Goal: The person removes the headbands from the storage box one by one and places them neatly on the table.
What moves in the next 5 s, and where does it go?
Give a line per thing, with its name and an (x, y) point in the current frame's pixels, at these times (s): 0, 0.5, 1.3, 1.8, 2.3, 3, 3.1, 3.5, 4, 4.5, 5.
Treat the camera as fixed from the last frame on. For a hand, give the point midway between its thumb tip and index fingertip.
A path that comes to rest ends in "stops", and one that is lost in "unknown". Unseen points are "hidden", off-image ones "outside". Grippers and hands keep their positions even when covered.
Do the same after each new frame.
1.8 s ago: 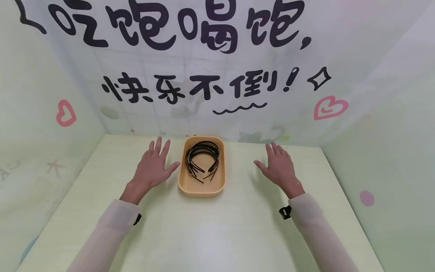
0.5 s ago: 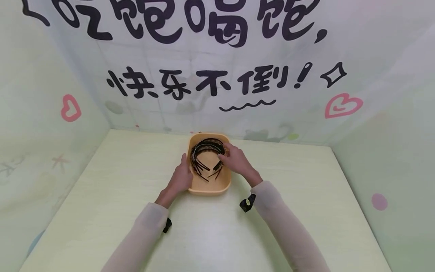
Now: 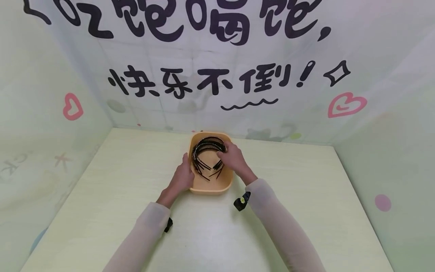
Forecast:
thin black toothed headband: (210, 154) (208, 153) (209, 148) (210, 143) (212, 136) (214, 127) (214, 127) (217, 131) (225, 136) (237, 143) (248, 147)
right hand: (214, 146) (214, 150) (217, 149) (218, 145) (219, 142) (222, 135) (223, 134) (226, 135) (233, 137) (246, 142) (255, 147)

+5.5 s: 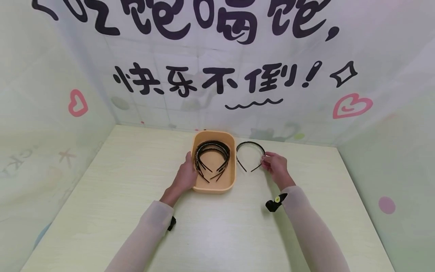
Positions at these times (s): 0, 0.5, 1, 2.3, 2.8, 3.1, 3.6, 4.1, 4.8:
right hand: (257, 154) (257, 158) (258, 159) (236, 147) (217, 149) (213, 150) (216, 148) (215, 149) (219, 151)

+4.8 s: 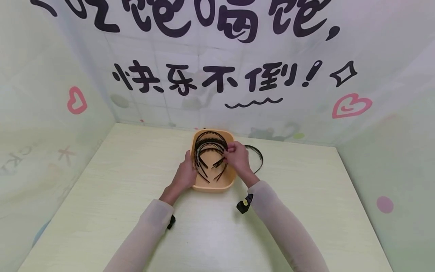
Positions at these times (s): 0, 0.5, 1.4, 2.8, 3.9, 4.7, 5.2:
black toothed headband: (211, 147) (213, 145) (214, 137) (238, 145) (266, 154) (276, 159) (279, 160)
right hand: (219, 150) (221, 147) (222, 143) (246, 145) (273, 152) (283, 158) (285, 160)

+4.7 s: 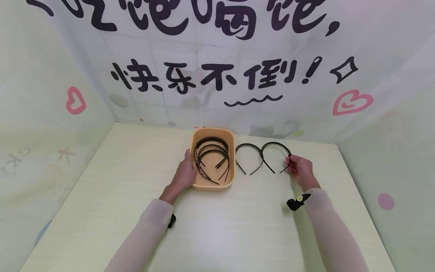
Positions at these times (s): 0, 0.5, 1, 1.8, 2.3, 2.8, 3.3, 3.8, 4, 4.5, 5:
right hand: (283, 156) (285, 158) (287, 159) (286, 159) (286, 159) (287, 159) (289, 161) (275, 150) (262, 147) (228, 153) (217, 152)

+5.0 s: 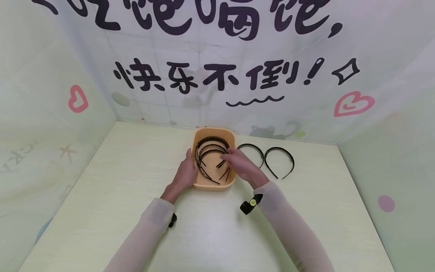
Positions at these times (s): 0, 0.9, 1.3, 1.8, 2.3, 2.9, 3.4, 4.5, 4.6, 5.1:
wide dark toothed headband: (213, 152) (211, 151) (212, 150) (211, 151) (214, 150) (226, 152) (249, 148) (282, 158) (285, 158) (299, 158)
right hand: (218, 152) (217, 148) (219, 145) (218, 145) (223, 141) (236, 142) (258, 142) (291, 151) (293, 152) (306, 153)

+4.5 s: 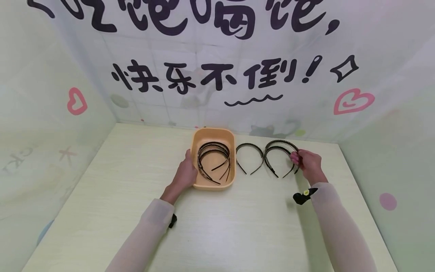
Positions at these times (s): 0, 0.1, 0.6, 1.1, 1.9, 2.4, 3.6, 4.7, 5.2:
wide dark toothed headband: (282, 157) (285, 157) (299, 157) (311, 162) (312, 165) stops
right hand: (291, 150) (293, 151) (306, 151) (319, 157) (320, 161) (320, 160) (318, 154) (267, 145) (251, 145)

